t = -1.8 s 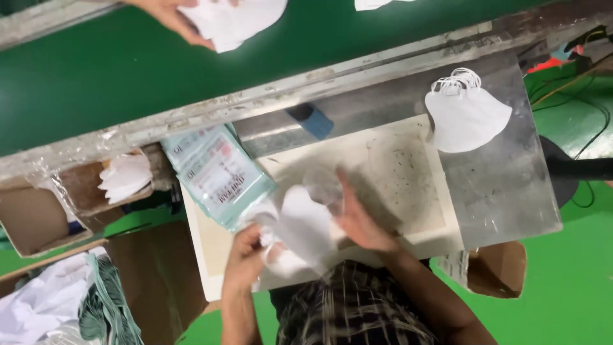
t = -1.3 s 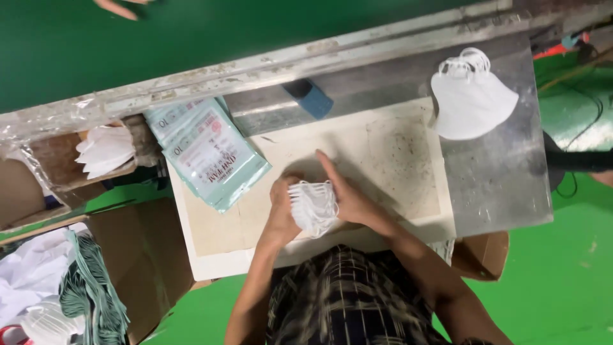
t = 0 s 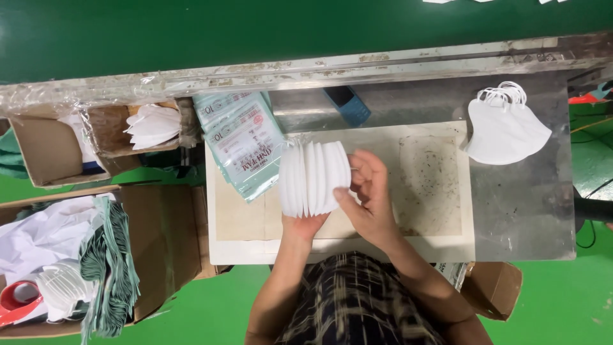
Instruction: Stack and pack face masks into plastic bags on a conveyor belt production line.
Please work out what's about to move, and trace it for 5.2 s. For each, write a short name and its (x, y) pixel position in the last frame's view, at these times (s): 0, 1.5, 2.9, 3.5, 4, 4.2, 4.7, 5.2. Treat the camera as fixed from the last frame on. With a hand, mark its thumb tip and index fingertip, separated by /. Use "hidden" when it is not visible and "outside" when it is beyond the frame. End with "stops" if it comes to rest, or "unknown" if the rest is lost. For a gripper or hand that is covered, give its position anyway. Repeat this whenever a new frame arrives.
stack of white face masks: (314, 178) (348, 182) (317, 192) (310, 196) (323, 189) (301, 174) (298, 185) (307, 214)
teal printed plastic bag: (248, 152) (248, 152) (247, 142) (265, 156) (298, 147) (234, 172) (286, 186) (311, 205)
left hand: (296, 174)/(315, 164) (330, 177)/(333, 176) (261, 184)/(260, 174) (280, 192)/(275, 187) (306, 205)/(298, 188) (294, 189)/(283, 173) (353, 241)/(361, 251) (300, 194)/(301, 186)
right hand: (336, 195)/(362, 149) (502, 152)/(502, 147) (336, 180)/(330, 171) (317, 185)/(316, 182) (345, 176)/(342, 174) (332, 184)/(338, 151) (339, 182)/(335, 175) (335, 198)/(326, 196)

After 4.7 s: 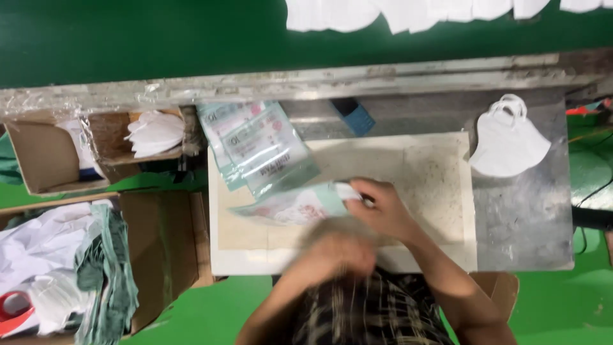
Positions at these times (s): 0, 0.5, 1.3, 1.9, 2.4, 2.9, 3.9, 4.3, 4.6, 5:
stack of white face masks: (311, 206) (319, 238) (323, 212) (184, 63) (127, 48) stops
teal printed plastic bag: (297, 205) (323, 226) (324, 209) (177, 66) (132, 53) stops
stack of white face masks: hidden hidden hidden outside outside (417, 157) (308, 257) (351, 257) (353, 196) (343, 204)
left hand: (362, 260)/(370, 269) (310, 213)/(311, 204) (324, 210)/(325, 199) (174, 110)/(210, 94) outside (391, 195)/(389, 113) (333, 210)/(327, 200) (300, 250)/(298, 238) (326, 215)/(322, 196) (333, 212)/(329, 185)
right hand: (347, 200)/(343, 192) (345, 216)/(335, 214) (349, 208)/(353, 181) (420, 142)/(432, 115) (481, 26)/(493, 9) (414, 174)/(428, 120) (424, 176)/(414, 145) (416, 174)/(394, 156) (387, 186)/(345, 189) (351, 205)/(345, 184)

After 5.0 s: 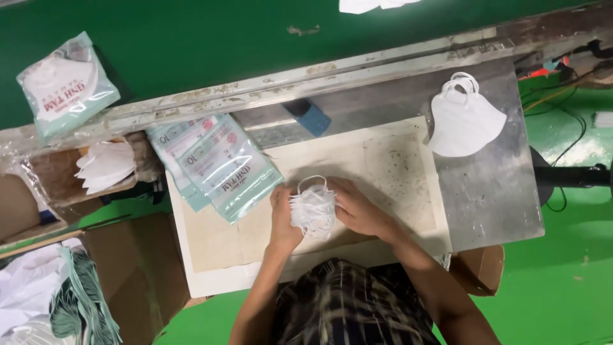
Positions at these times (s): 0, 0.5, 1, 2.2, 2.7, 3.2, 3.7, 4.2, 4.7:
stack of white face masks: (313, 208) (315, 194) (295, 210) (282, 204) (289, 245) (294, 214) (108, 116) (56, 90) (56, 90)
teal printed plastic bag: (231, 170) (222, 163) (251, 172) (273, 210) (292, 236) (290, 213) (93, 105) (44, 93) (44, 93)
left hand: (310, 214)/(301, 187) (244, 200)/(245, 189) (269, 208)/(258, 197) (313, 211)/(325, 206) (285, 226)/(285, 215) (281, 220)/(277, 208) (27, 150)/outside (336, 94)/(337, 76) outside
right hand: (326, 204)/(316, 185) (321, 180)/(317, 170) (298, 198)/(294, 197) (318, 200)/(313, 191) (310, 224)/(303, 229) (316, 197)/(315, 196) (345, 149)/(349, 115) (418, 58)/(421, 41) outside

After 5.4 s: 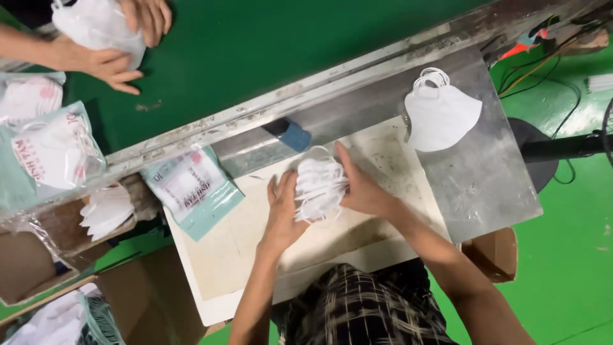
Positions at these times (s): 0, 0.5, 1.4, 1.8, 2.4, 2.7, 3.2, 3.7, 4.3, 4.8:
stack of white face masks: (319, 187) (315, 194) (309, 240) (293, 218) (296, 211) (294, 215) (275, 235) (289, 228) (271, 211) (278, 233)
teal printed plastic bag: (193, 190) (193, 190) (193, 190) (193, 190) (186, 185) (206, 201) (217, 203) (248, 228) (197, 242) (269, 237)
left hand: (324, 222)/(295, 172) (318, 219)/(296, 189) (292, 265)/(288, 251) (293, 230)/(271, 206) (207, 221)/(201, 207) (227, 234)/(226, 225) (249, 243)/(241, 239) (282, 247)/(278, 242) (262, 231)/(244, 214) (262, 253)/(233, 224)
right hand: (332, 199)/(335, 147) (316, 216)/(328, 154) (333, 191)/(302, 199) (295, 239)/(287, 174) (302, 200)/(298, 193) (295, 203)/(289, 193) (269, 221)/(267, 217) (292, 218)/(284, 213) (289, 228)/(285, 199) (298, 230)/(291, 227)

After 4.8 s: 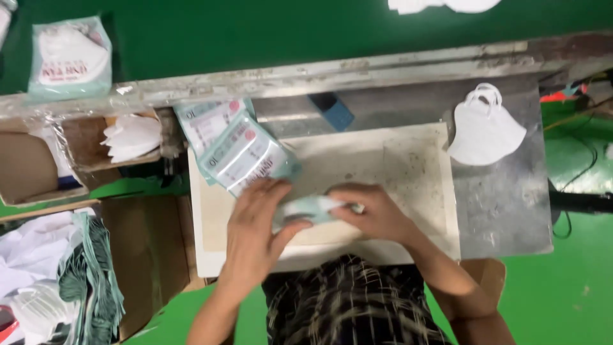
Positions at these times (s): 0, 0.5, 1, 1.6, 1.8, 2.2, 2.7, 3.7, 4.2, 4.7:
stack of white face masks: (314, 209) (309, 228) (310, 214) (321, 215) (308, 204) (176, 81) (145, 67) stops
teal printed plastic bag: (308, 209) (312, 219) (310, 207) (320, 208) (310, 199) (168, 70) (140, 71) stops
stack of white face masks: hidden hidden hidden outside outside outside outside (352, 169) (367, 171) (362, 177)
left hand: (307, 219)/(286, 184) (287, 207)/(286, 199) (301, 202)/(297, 191) (319, 199)/(335, 181) (311, 179)/(319, 174) (150, 2)/outside outside (346, 197)/(330, 151) (334, 189)/(337, 170) unknown
right hand: (331, 212)/(325, 207) (348, 194)/(351, 190) (341, 205)/(342, 183) (365, 182)/(357, 179) (352, 187)/(353, 179) (467, 60)/(478, 33) (420, 36)/(426, 16) (350, 192)/(369, 140) (359, 191)/(372, 146) (402, 165)/(397, 147)

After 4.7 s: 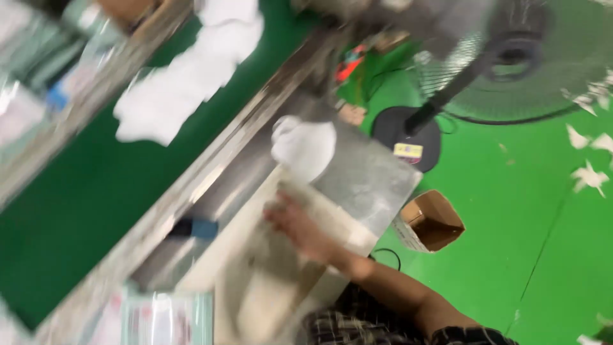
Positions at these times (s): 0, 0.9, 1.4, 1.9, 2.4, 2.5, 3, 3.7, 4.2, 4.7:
stack of white face masks: (246, 272) (246, 291) (219, 313) outside outside outside outside (195, 331) (220, 287) (243, 297)
single white face mask: hidden hidden hidden (205, 329) outside outside outside stops
right hand: (278, 222)/(267, 210) (257, 296)/(238, 241) (234, 314)/(224, 298) outside/(136, 336) outside outside outside (303, 173)/(298, 156) (300, 180)/(290, 167) (264, 297)/(256, 281)

